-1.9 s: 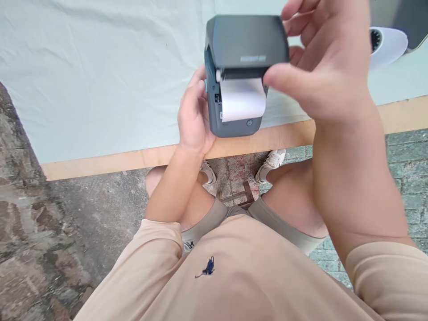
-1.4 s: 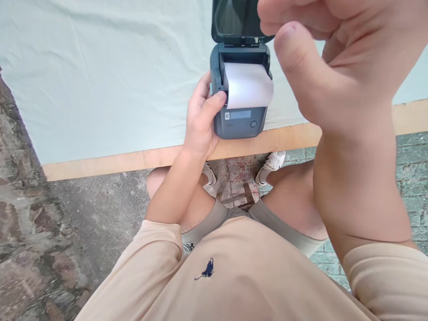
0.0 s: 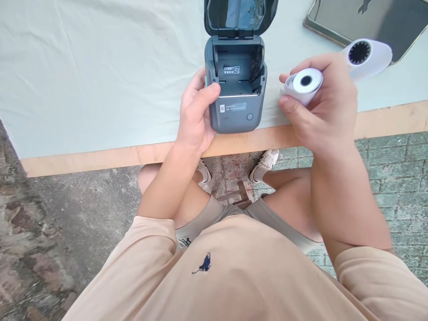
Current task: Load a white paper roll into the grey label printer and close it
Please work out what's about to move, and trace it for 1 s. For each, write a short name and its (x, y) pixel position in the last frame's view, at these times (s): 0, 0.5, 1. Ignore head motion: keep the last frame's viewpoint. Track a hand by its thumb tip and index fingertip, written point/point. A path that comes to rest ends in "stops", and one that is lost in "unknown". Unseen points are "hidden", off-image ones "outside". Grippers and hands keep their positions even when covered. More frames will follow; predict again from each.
white paper roll with small core: (301, 87) (288, 95) (288, 95)
white paper roll with large black core: (361, 59) (361, 59) (383, 33)
right hand: (279, 103)/(290, 79) (385, 64)/(396, 39) (358, 30)/outside

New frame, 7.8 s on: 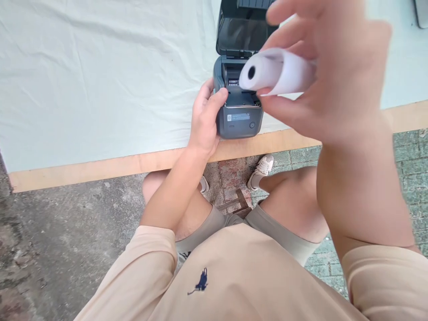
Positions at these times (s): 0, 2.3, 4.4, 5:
white paper roll with small core: (276, 73) (244, 122) (322, 42) (298, 79)
left hand: (225, 85)/(231, 80) (236, 101)/(228, 79) (223, 82)/(227, 78) (224, 84)/(229, 78)
right hand: (270, 94)/(264, 24) (250, 94)/(245, 62) (315, 68)/(333, 9) (348, 93)/(335, 72)

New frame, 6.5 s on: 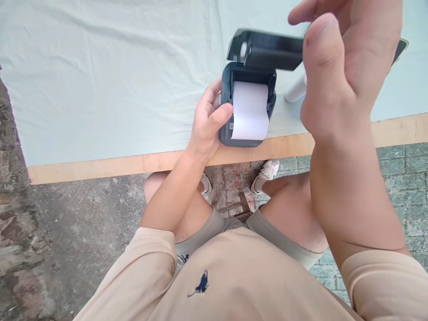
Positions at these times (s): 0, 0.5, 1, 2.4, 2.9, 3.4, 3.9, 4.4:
white paper roll with small core: (296, 89) (296, 89) (296, 89) (296, 89) (296, 89) (296, 89) (323, 64) (251, 83)
white paper roll with large black core: (251, 103) (251, 103) (251, 103) (287, 75) (388, 58) (363, 77) stops
left hand: (230, 108)/(233, 81) (237, 103)/(232, 88) (219, 95)/(229, 83) (235, 111)/(238, 84) (233, 109)/(232, 85) stops
right hand: (318, 21)/outside (244, 104)/(246, 64) (261, 116)/(254, 76) (276, 104)/(260, 84) (379, 79)/(396, 37) unknown

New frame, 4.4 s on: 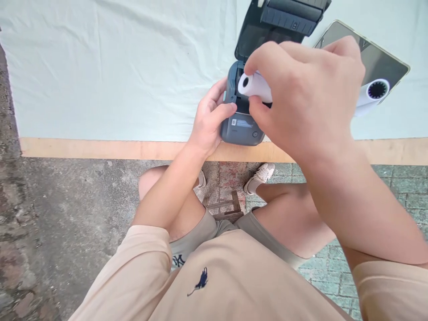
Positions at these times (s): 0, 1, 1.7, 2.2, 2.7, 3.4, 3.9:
white paper roll with small core: (257, 86) (251, 102) (246, 133) (246, 133) (246, 133) (254, 106) hidden
right hand: (273, 87)/(256, 77) (237, 141)/(248, 119) (373, 54)/(295, 31) (258, 116)/(266, 72) unknown

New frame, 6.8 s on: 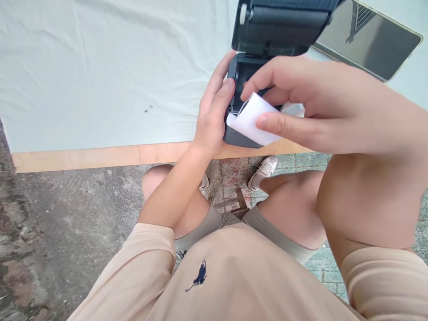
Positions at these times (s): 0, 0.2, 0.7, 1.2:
grey label printer: (251, 94) (255, 100) (256, 99) (261, 95)
white paper roll with large black core: (259, 119) (267, 88) (260, 97) (262, 104)
left hand: (234, 76)/(246, 56) (237, 80)/(246, 56) (234, 77)/(241, 56) (227, 88)/(245, 57)
right hand: (260, 121)/(244, 106) (271, 97)/(251, 68) (264, 94)/(263, 91) unknown

